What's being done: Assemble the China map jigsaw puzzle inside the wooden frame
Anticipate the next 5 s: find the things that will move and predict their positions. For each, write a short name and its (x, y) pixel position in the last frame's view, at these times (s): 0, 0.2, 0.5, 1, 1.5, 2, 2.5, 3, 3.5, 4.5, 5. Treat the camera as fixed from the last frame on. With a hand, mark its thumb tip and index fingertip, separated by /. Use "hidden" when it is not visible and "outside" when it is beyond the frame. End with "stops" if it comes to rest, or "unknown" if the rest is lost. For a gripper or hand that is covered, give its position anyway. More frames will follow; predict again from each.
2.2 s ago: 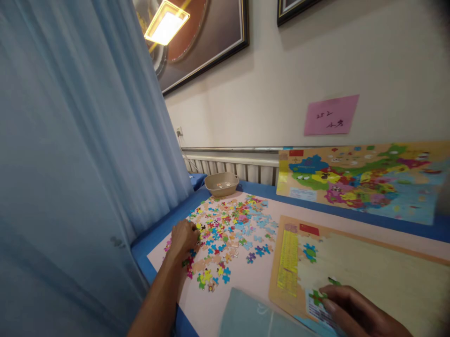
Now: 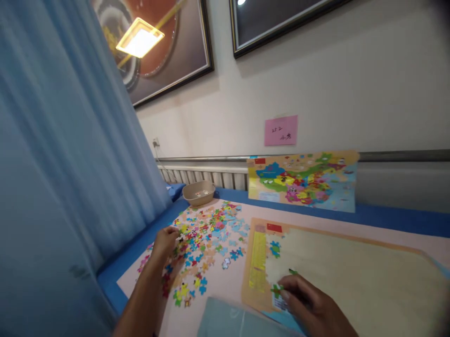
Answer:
green jigsaw piece: (277, 290) (279, 291) (296, 279) (280, 284) (281, 287) (288, 275) (287, 277) (288, 276) (290, 277) (288, 278) (286, 285)
green jigsaw piece: (179, 234) (185, 235) (199, 233) (272, 273) (273, 283) (273, 279) (274, 275) (275, 276) stops
left hand: (181, 223)/(178, 224) (187, 228)/(185, 229) (202, 232)/(198, 236) (270, 271)/(271, 271) (271, 278)/(271, 278) unknown
right hand: (281, 287)/(279, 297) (282, 288)/(279, 296) (293, 272)/(291, 276) (286, 287)/(283, 291) (280, 284)/(282, 296) (291, 272)/(295, 286) (291, 274)/(296, 290) (290, 269)/(288, 289) (291, 268)/(288, 288) (292, 274)/(290, 280) (286, 283)/(280, 286)

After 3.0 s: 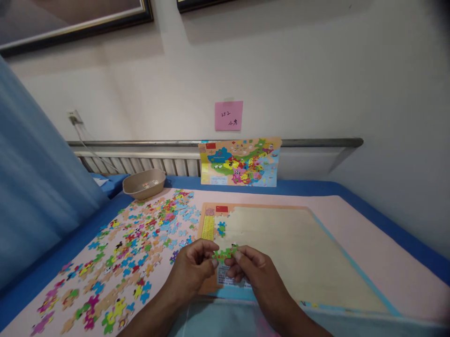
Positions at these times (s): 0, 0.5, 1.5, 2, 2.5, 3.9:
green jigsaw piece: (230, 253) (231, 253) (230, 254) (228, 262) stops
right hand: (231, 247)/(230, 265) (233, 246)/(230, 263) (233, 250)/(232, 255) (228, 261)/(224, 264) (230, 261)/(221, 252) (232, 254)/(230, 253)

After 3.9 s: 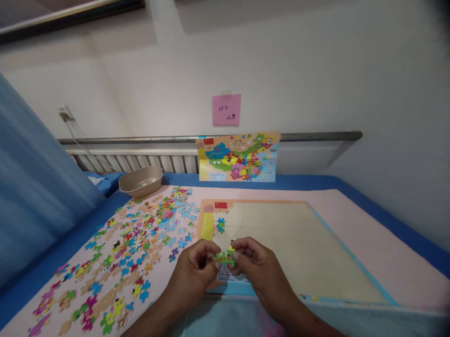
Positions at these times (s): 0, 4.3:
green jigsaw piece: (230, 257) (242, 229)
green jigsaw piece: (221, 257) (237, 230)
right hand: (231, 251)/(230, 249) (244, 228)/(241, 223)

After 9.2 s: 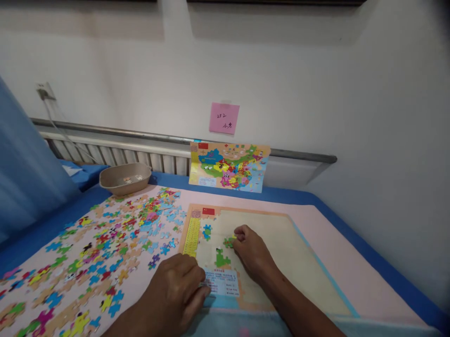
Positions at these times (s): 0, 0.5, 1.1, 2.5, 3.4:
green jigsaw piece: (233, 242) (233, 243) (237, 244) stops
left hand: (203, 283)/(200, 292) (203, 286)/(198, 297) (204, 289)/(200, 298) (207, 298)/(201, 305) (209, 298)/(202, 303)
right hand: (235, 242)/(233, 235) (236, 243)/(234, 236) (239, 244)/(237, 237) (246, 250)/(241, 247) (238, 248)/(236, 245)

